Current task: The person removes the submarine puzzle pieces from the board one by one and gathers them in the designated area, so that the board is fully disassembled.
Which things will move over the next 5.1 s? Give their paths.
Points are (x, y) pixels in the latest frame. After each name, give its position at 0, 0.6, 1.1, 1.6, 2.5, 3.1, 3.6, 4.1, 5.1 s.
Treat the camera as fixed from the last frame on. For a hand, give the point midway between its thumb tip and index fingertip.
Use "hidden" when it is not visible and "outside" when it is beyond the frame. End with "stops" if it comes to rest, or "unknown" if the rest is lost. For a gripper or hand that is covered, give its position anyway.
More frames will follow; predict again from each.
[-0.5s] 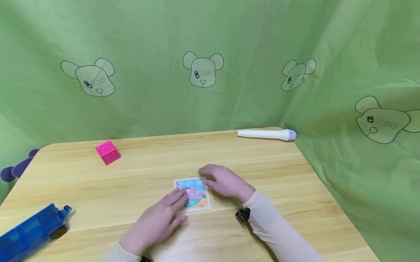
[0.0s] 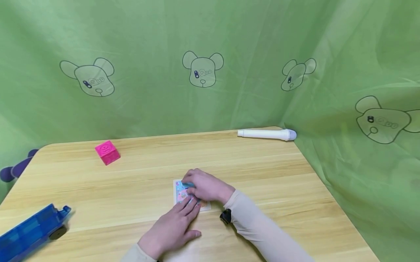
blue corner puzzle piece with purple mark: (180, 186) (180, 186) (180, 186) (180, 184) (183, 184) (207, 159) (217, 155) stops
right hand: (195, 184) (193, 184) (191, 182) (191, 180) (194, 177) (218, 155) (228, 151) (229, 150) (209, 172)

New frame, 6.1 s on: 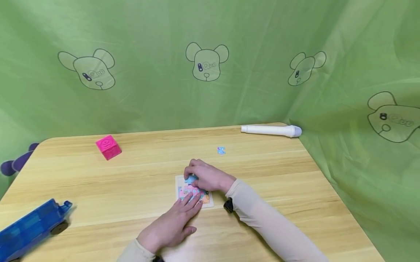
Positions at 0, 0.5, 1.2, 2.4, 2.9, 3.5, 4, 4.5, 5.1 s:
light blue edge puzzle piece: (191, 179) (191, 178) (192, 176) (237, 151) stops
right hand: (200, 181) (200, 177) (203, 171) (248, 147) (248, 146) (249, 148) (223, 168) (208, 180) (208, 182)

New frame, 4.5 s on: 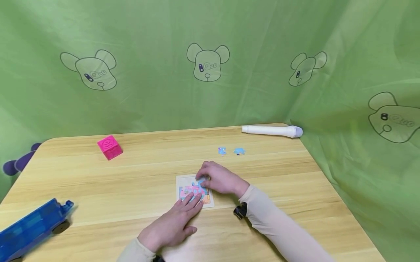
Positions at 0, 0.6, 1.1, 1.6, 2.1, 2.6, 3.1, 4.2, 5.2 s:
light blue corner puzzle piece: (201, 180) (202, 180) (201, 177) (203, 178) (218, 168) (239, 159) (255, 152) stops
right hand: (209, 181) (209, 182) (209, 176) (211, 175) (227, 164) (249, 154) (265, 148) (266, 144) (215, 173)

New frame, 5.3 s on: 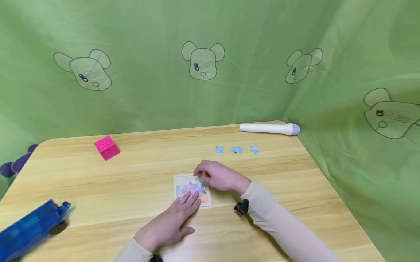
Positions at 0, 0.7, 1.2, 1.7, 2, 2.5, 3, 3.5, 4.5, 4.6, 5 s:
pink submarine tail puzzle piece: (181, 189) (181, 189) (182, 189) (183, 188) (184, 186) (200, 166) (219, 161) stops
right hand: (208, 177) (198, 184) (198, 185) (194, 185) (194, 183) (211, 162) (231, 158) (234, 159) (227, 160) (223, 164) (206, 180)

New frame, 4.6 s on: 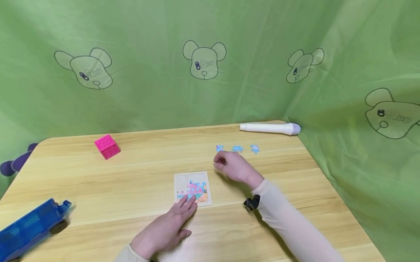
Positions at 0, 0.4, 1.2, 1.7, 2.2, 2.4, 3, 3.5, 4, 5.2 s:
pink cross-shaped puzzle piece: (192, 188) (192, 188) (192, 187) (192, 187) (192, 185) (194, 183) (222, 167) (239, 164) (240, 163) hidden
right hand: (224, 163) (207, 180) (202, 185) (201, 183) (202, 180) (203, 177) (233, 161) (249, 158) (251, 157) (230, 166)

